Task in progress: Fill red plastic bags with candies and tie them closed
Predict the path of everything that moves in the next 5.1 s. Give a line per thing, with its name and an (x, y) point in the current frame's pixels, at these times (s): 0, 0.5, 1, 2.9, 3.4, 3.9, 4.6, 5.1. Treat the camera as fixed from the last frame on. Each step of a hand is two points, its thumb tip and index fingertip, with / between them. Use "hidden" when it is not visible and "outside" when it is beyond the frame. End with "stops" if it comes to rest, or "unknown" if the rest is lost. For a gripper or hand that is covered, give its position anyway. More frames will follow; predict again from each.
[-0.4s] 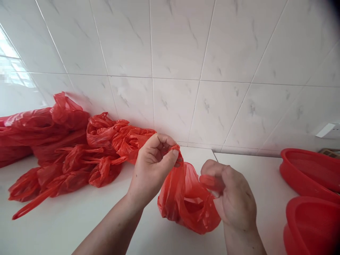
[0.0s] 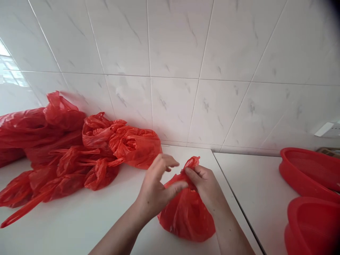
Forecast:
red plastic bag: (187, 209) (189, 207) (189, 206) (177, 208) (71, 203) (49, 208) stops
left hand: (188, 182)/(184, 167) (179, 173)/(178, 182) (180, 183)/(181, 184) (167, 209)/(171, 212) (65, 213)/(55, 193) (92, 193)/(92, 170) (137, 137)/(136, 131) (130, 126)/(131, 124)
right hand: (185, 167)/(188, 181) (196, 176)/(188, 190) (192, 175)/(184, 174) (190, 213)/(192, 193) (192, 209)/(190, 199) (191, 209)/(188, 203) stops

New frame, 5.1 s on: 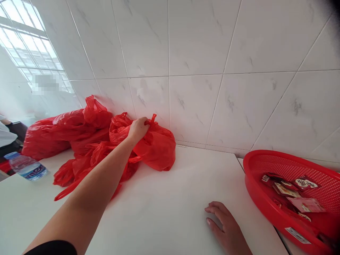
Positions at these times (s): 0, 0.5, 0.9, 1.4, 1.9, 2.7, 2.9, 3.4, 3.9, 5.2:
red plastic bag: hidden hidden hidden hidden hidden (151, 133) (164, 150) (124, 108) (150, 101) (183, 192)
red plastic bag: hidden hidden hidden hidden hidden hidden hidden (149, 130) (177, 134) (209, 167)
large red bag stuffed with bags: (156, 147) (158, 146) (159, 148) (161, 141) (163, 158) (160, 160) (160, 161) (153, 154) hidden (151, 145)
left hand: (148, 125)/(149, 124) (147, 127)/(150, 119) (157, 137)/(162, 127) (153, 125)/(157, 124) (160, 148)/(164, 137) (139, 130)/(140, 121) (153, 147)/(156, 140) (134, 112)/(136, 112) (160, 118)/(161, 116) (182, 194)/(187, 193)
right hand: (210, 218)/(205, 213) (210, 216)/(205, 212) (209, 217)/(206, 212) (210, 217)/(206, 214) (174, 186)/(181, 161) (172, 179)/(175, 167) (172, 179)/(174, 167) (167, 171)/(168, 166) unknown

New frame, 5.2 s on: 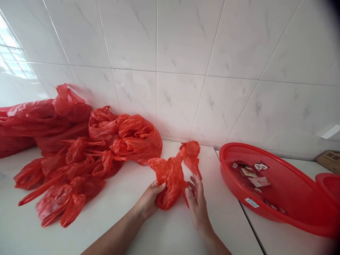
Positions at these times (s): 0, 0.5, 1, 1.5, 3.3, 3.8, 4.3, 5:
red plastic bag: (169, 181) (168, 188) (180, 176) (183, 179) hidden (184, 220) (183, 208) (179, 204)
red plastic basket: (276, 188) (276, 188) (276, 188) (276, 188) (276, 188) (276, 188) (276, 188) (307, 226)
left hand: (168, 182)/(172, 181) (161, 184)/(167, 187) (167, 199)/(159, 173) (156, 185)/(153, 188) unknown
right hand: (187, 187)/(193, 173) (176, 207)/(177, 194) (202, 188)/(201, 186) (217, 184)/(218, 184) unknown

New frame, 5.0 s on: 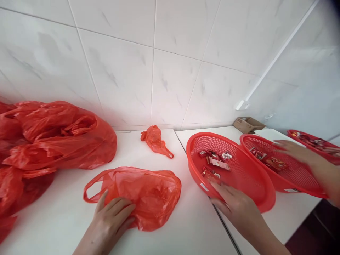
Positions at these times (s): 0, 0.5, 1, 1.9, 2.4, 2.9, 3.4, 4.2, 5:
red plastic bag: (141, 197) (143, 197) (143, 198) (147, 199) (145, 198) (147, 199) (143, 200) (134, 203) (127, 243)
red plastic basket: (229, 172) (224, 179) stops
handful of red and orange candies: (210, 174) (210, 174) (216, 173) (145, 198) (145, 198) (145, 198) (145, 198) hidden hidden
small dark red wrapped candies: hidden hidden (229, 197) (229, 197) (212, 193) (191, 188) (141, 183) hidden hidden
left hand: (131, 217)/(136, 210) (130, 221)/(133, 204) (120, 204)/(96, 182) (119, 208)/(108, 182) (123, 205)/(111, 182) (122, 209)/(110, 185) (117, 212)/(105, 189) (62, 181)/(50, 160) (126, 188)/(131, 179)
right hand: (217, 194)/(211, 181) (224, 202)/(204, 173) (218, 179)/(212, 173) unknown

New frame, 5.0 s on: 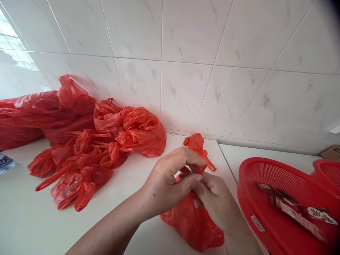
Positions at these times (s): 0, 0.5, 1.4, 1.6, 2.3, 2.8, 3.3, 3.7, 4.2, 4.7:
red plastic bag: (191, 216) (194, 203) (194, 199) (191, 198) (195, 201) (191, 201) (190, 205) (178, 207) (113, 200) (33, 193)
red plastic bag: (197, 147) (197, 147) (197, 147) (197, 147) (197, 147) (197, 147) (197, 147) (197, 147) (197, 147) (189, 155)
left hand: (197, 175)/(205, 169) (190, 172)/(188, 170) (181, 160)/(179, 169) (187, 169)/(183, 176) (170, 242)/(166, 236) (185, 234)/(179, 175) (187, 202)/(190, 202) (175, 202)/(176, 206) unknown
right hand: (189, 179)/(194, 196) (210, 157)/(193, 161) (200, 172)/(188, 180) (198, 170)/(190, 159) (202, 163)/(197, 161) (197, 232)/(191, 182) (191, 192)/(187, 194) (186, 210)/(186, 195) (193, 182)/(195, 171) (190, 173)/(188, 173)

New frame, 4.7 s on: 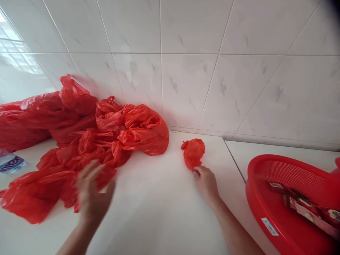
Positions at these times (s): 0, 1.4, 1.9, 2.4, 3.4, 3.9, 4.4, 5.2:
red plastic bag: (193, 153) (184, 189) (178, 188) (184, 196) (203, 209) (209, 209) (214, 212) (214, 212)
handful of pink and red candy packets: (311, 212) (311, 212) (311, 212) (311, 212) (311, 212) (311, 212) (248, 210) (203, 208)
left hand: (113, 179)/(101, 169) (148, 167)/(149, 170) (190, 212)/(209, 217) (170, 195)/(177, 192) (168, 174)/(168, 171) (164, 177)/(166, 172) (167, 184)/(170, 173) (169, 189)/(173, 175)
right hand: (195, 172)/(192, 172) (193, 185)/(196, 192) unknown

